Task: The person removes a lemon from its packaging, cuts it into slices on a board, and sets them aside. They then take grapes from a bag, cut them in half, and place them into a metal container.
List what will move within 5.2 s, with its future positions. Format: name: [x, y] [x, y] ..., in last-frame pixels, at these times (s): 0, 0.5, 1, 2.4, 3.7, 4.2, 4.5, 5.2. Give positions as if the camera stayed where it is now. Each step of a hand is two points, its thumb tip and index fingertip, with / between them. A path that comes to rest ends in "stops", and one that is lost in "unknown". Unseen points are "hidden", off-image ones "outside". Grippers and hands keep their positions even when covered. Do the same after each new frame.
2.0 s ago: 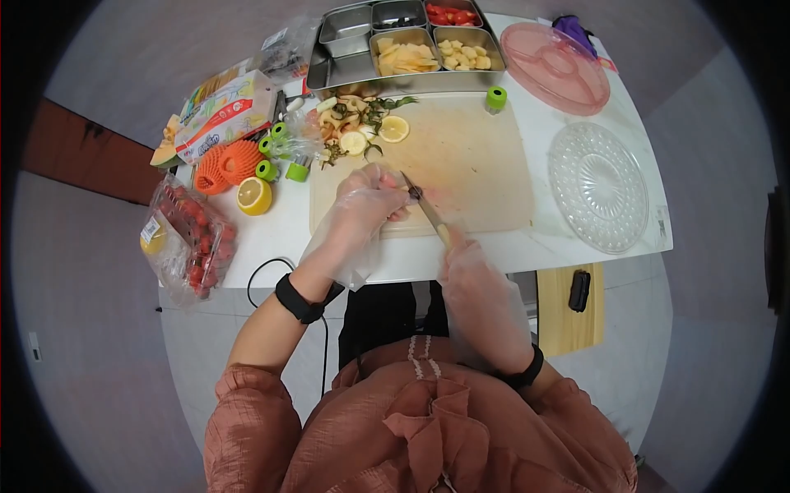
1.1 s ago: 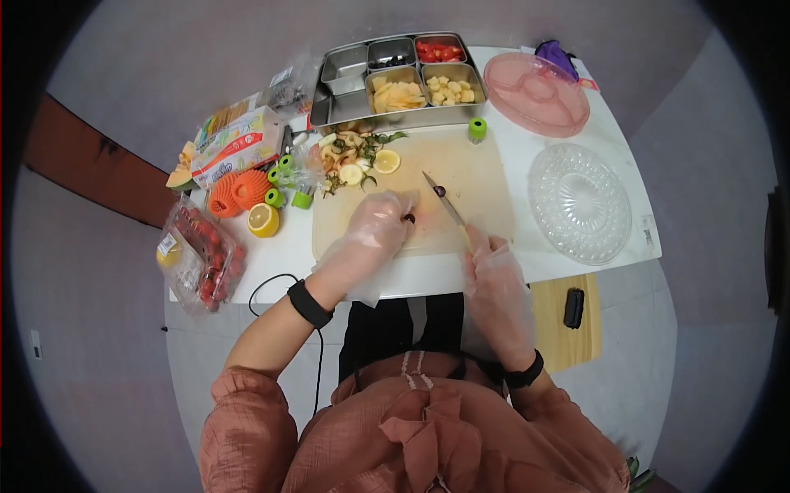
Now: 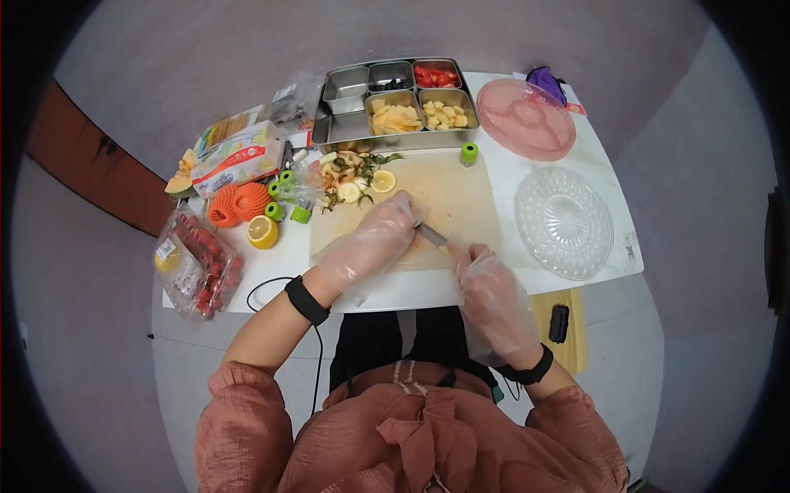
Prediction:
knife with pale handle: [444, 243] [442, 218] [438, 200] [443, 204] [434, 204] stops
left hand: [410, 231]/[418, 222] [401, 227]/[402, 220] [385, 106]/[376, 106] [377, 70]/[376, 70] [242, 125]/[254, 139] [350, 244]/[342, 239] [358, 270]/[351, 266] [361, 221]/[365, 210]
right hand: [464, 273]/[455, 253] [462, 256]/[460, 231] [461, 229]/[457, 202] [461, 236]/[459, 209] [458, 233]/[455, 211] stops

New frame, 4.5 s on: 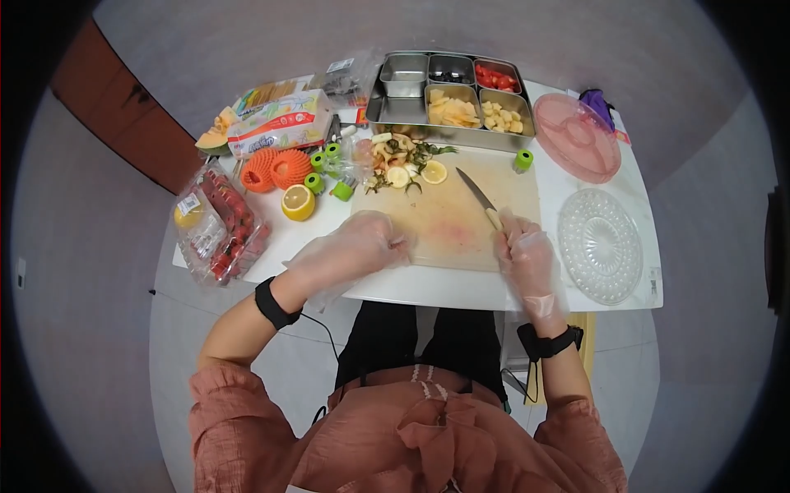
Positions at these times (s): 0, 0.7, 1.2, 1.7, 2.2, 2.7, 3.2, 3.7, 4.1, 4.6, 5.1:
small lemon end piece: [433, 173] [433, 173] [433, 173] [433, 173] [433, 173] [433, 173] [433, 173] [442, 161] [450, 151] [433, 216] [430, 223]
left hand: [400, 259]/[392, 253] [407, 208]/[413, 198] [403, 192]/[404, 184] [371, 159]/[366, 156] [373, 156]/[365, 153] [387, 142]/[369, 148] [431, 186]/[422, 180] [436, 171]/[436, 163] [440, 138]/[434, 142] [427, 197]/[431, 198] [418, 199]/[405, 197]
right hand: [502, 235]/[505, 214] [499, 238]/[503, 214] [500, 237]/[502, 212] [501, 237]/[504, 217] [502, 238]/[505, 224] [502, 239]/[506, 227] [507, 245]/[512, 229] [514, 244]/[519, 228] stops

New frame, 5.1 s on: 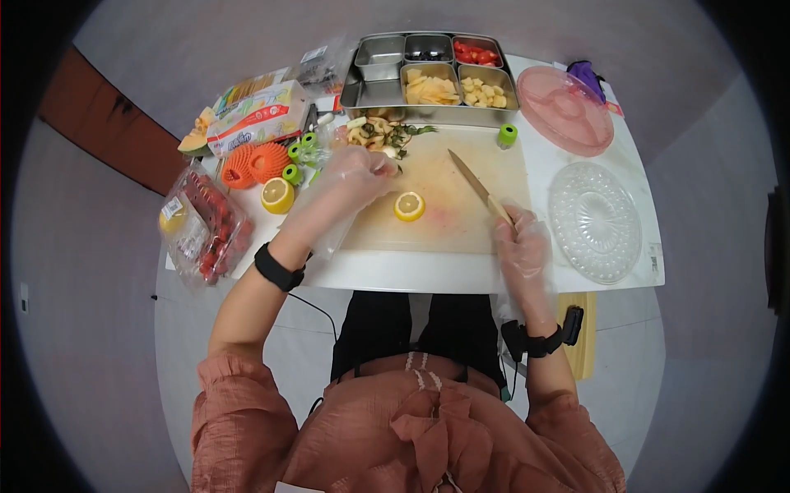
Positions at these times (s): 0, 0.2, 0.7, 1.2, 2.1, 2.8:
small lemon end piece: [410, 206] [410, 206] [412, 206] [417, 201] [380, 160] [361, 165]
left hand: [394, 183]/[382, 181] [385, 217]/[369, 215] [417, 218]/[397, 207] [416, 212]/[401, 198] [357, 172]/[359, 171] [402, 280]/[391, 277]

